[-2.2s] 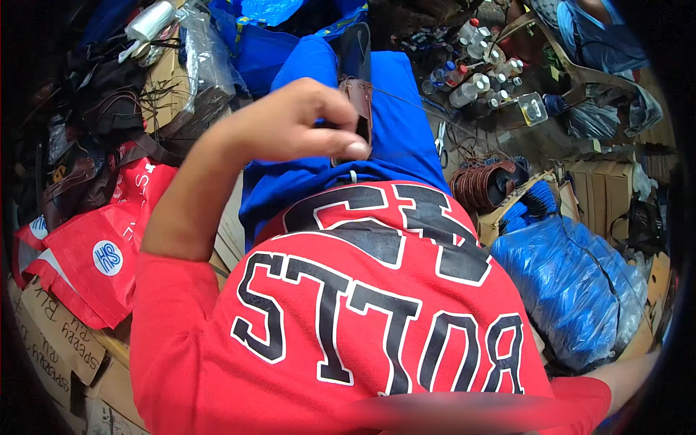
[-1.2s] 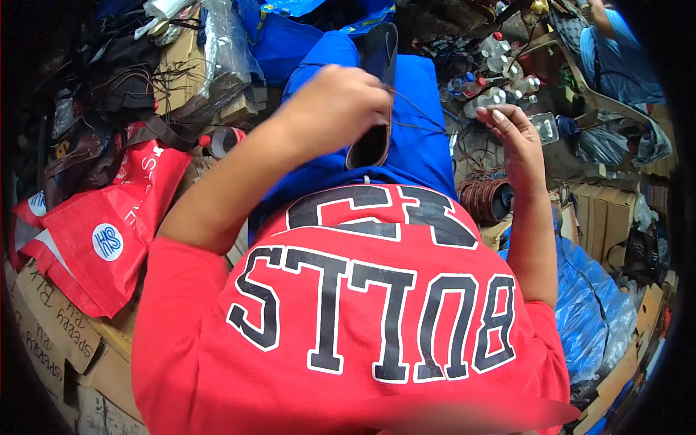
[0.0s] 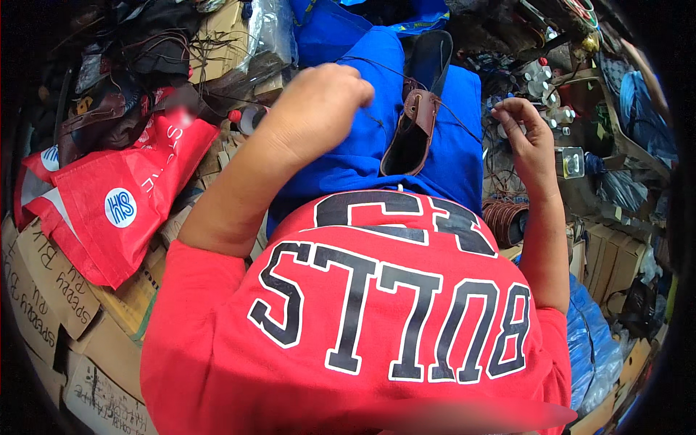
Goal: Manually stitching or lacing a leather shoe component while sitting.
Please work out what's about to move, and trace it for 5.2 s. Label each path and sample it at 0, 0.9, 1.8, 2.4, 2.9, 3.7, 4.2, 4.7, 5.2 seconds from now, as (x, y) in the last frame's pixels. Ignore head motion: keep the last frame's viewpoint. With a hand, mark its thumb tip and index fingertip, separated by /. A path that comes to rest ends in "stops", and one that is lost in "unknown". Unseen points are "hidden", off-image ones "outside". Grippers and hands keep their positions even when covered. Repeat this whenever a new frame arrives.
brown and black leather shoe upper: (419, 107) (419, 107) (423, 96) (422, 91) (423, 92) (414, 100) (430, 116) (435, 107) (432, 103)
dark stitching thread: (448, 109) (455, 115) (450, 112) (449, 105) (450, 108) (471, 127) (471, 127) (365, 61) (364, 64)
steel sewing needle: hidden (446, 98) (443, 94) (443, 84) (443, 86) hidden hidden (457, 108) (449, 110)
left hand: (349, 108)/(361, 98) (406, 58)/(412, 54) (430, 81)/(445, 85) (436, 76)/(448, 81) (439, 79)/(449, 81) (413, 107)/(412, 90) (421, 118)/(421, 107) (419, 115)/(421, 104) (413, 116)/(420, 110)
right hand: (500, 114)/(497, 109) (464, 111)/(459, 98) (458, 103)/(455, 100) (460, 92)/(456, 85) (458, 96)/(454, 89) (437, 80)/(451, 55) (447, 107)/(466, 91) (474, 111)/(471, 107) (471, 127)/(456, 108)

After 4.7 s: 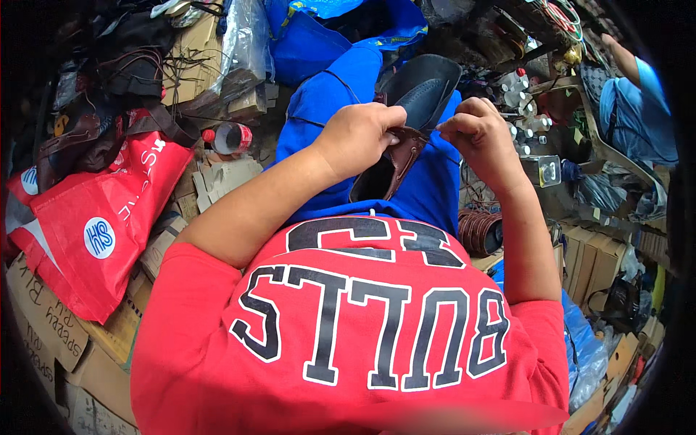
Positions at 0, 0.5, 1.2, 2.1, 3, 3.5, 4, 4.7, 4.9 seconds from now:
dark stitching thread: (339, 82) (338, 84) (336, 84) (434, 111) (347, 76) (350, 85) (392, 110) stops
steel sewing needle: (432, 130) (424, 132) (423, 130) (430, 131) (421, 125) (421, 127) (421, 125) stops
left hand: (392, 138)/(395, 127) (387, 140)/(394, 134) (391, 141)/(398, 140) (408, 100)/(399, 80) (397, 141)/(394, 127) (391, 138)/(400, 131) (357, 84)/(358, 77) (378, 115)/(395, 110) (378, 115)/(397, 113)
right hand: (449, 133)/(447, 129) (446, 149)/(430, 129) (439, 142)/(430, 128) (449, 141)/(438, 130) (445, 130)/(435, 124) (440, 131)/(429, 121) (437, 139)/(431, 127) (448, 140)/(428, 124) (449, 138)/(426, 123)

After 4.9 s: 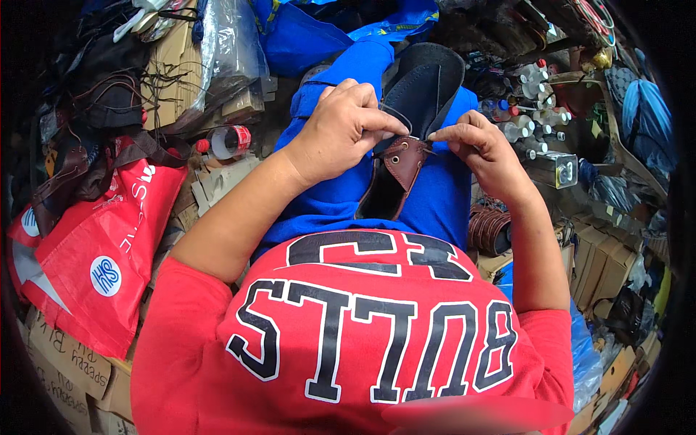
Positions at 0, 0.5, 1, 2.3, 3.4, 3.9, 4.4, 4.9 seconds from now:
dark stitching thread: (400, 117) (431, 154) (435, 153) (437, 145) (416, 130) (440, 137) (440, 165) (448, 149)
steel sewing needle: (424, 139) (423, 142) (425, 138) (405, 134) hidden hidden hidden hidden
steel sewing needle: (411, 136) (414, 138) hidden (442, 135) hidden hidden hidden hidden
left hand: (380, 130)/(402, 129) (385, 141)/(403, 137) (394, 130)/(409, 129) (394, 133)/(396, 126) (379, 129)/(384, 130) (214, 108)/(220, 104) (260, 107)/(250, 104) unknown
right hand: (462, 153)/(436, 138) (455, 161)/(432, 142) (445, 157)/(432, 136) (448, 143)/(455, 144) (452, 139)/(442, 133) (563, 166)/(562, 165) (565, 200)/(553, 192) (589, 256)/(592, 244)

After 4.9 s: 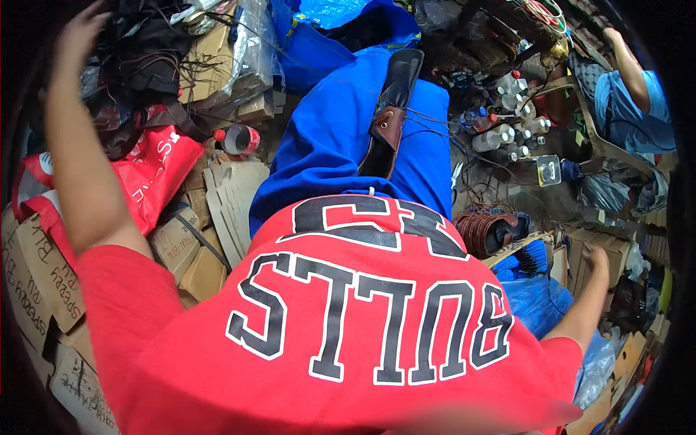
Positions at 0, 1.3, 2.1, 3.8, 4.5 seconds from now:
dark stitching thread: (424, 120) (425, 132) (426, 126) (409, 108) (357, 80)
left hand: (139, 9)/outside (394, 102)/(411, 85) (399, 112)/(400, 106) (396, 102)/(408, 95) (315, 47)/(320, 63)
right hand: (580, 245)/(583, 234) (485, 136)/(482, 127) (432, 119)/(426, 112) (416, 113)/(415, 112) (464, 97)/(452, 89)

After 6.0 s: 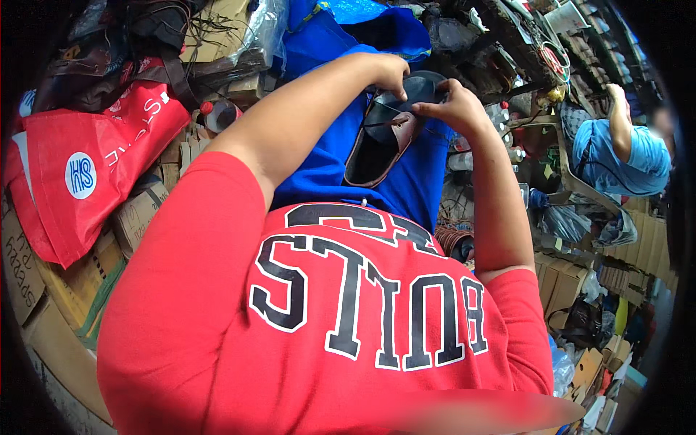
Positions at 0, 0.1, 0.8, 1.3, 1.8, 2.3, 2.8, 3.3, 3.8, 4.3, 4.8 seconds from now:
dark stitching thread: (387, 107) (382, 117) (382, 109) (434, 138) (430, 134) (426, 134) (422, 130) (419, 131) (416, 126) (393, 110) (415, 130)
steel sewing needle: hidden hidden hidden hidden hidden hidden hidden hidden hidden (383, 101) (402, 117)
steel sewing needle: hidden hidden hidden hidden (440, 140) (424, 125) (420, 126) (419, 127) (417, 124) stops
left hand: (401, 100)/(405, 76) (401, 105)/(401, 88) (383, 95)/(382, 81) (421, 118)/(431, 105) (419, 121)/(426, 109) (415, 114)/(422, 109) (415, 115)/(424, 116) (405, 118)/(427, 116) (403, 110)/(423, 91) (349, 92)/(374, 91) (385, 111)/(399, 109)
right hand: (419, 110)/(443, 83) (421, 113)/(442, 101) (416, 121)/(421, 130) (469, 140)/(470, 135) (445, 157)/(451, 157) (438, 139)/(431, 126) (434, 136)/(429, 125) (432, 139)/(427, 129) (424, 134)/(424, 125) (422, 147)/(417, 129) (431, 135)/(422, 125)

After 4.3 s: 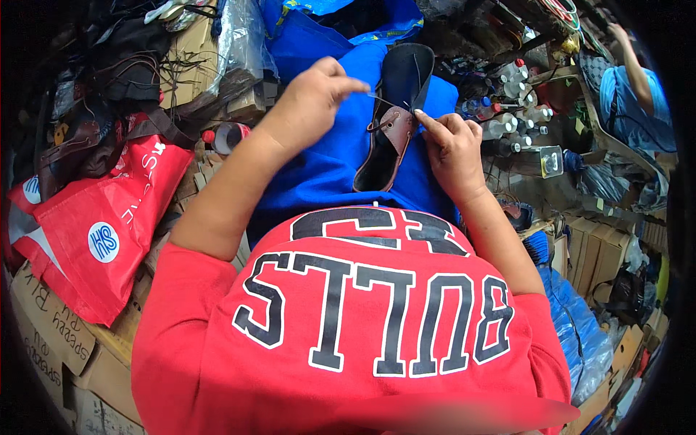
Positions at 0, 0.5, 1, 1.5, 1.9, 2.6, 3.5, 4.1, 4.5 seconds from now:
dark stitching thread: (387, 102) (418, 117) (420, 118) (422, 118) (414, 113) (432, 120) (431, 113) stops
steel sewing needle: (373, 96) (401, 106) (401, 106) (410, 109) (421, 118) (439, 134) hidden hidden hidden
steel sewing needle: (418, 110) (417, 110) (418, 111) (418, 110) hidden hidden hidden (324, 94) hidden
left hand: (334, 94)/(360, 87) (380, 104)/(394, 99) (378, 104)/(394, 100) (385, 108)/(402, 104) (393, 108)/(400, 100) (386, 103)/(391, 101) (317, 91)/(322, 90) (311, 104)/(315, 93) unknown
right hand: (430, 135)/(419, 116) (439, 119)/(426, 109) (447, 122)/(427, 110) (435, 125)/(424, 108) (422, 120)/(420, 108) (446, 140)/(451, 138) (467, 120)/(465, 117) (462, 145)/(458, 134) (586, 256)/(589, 249)

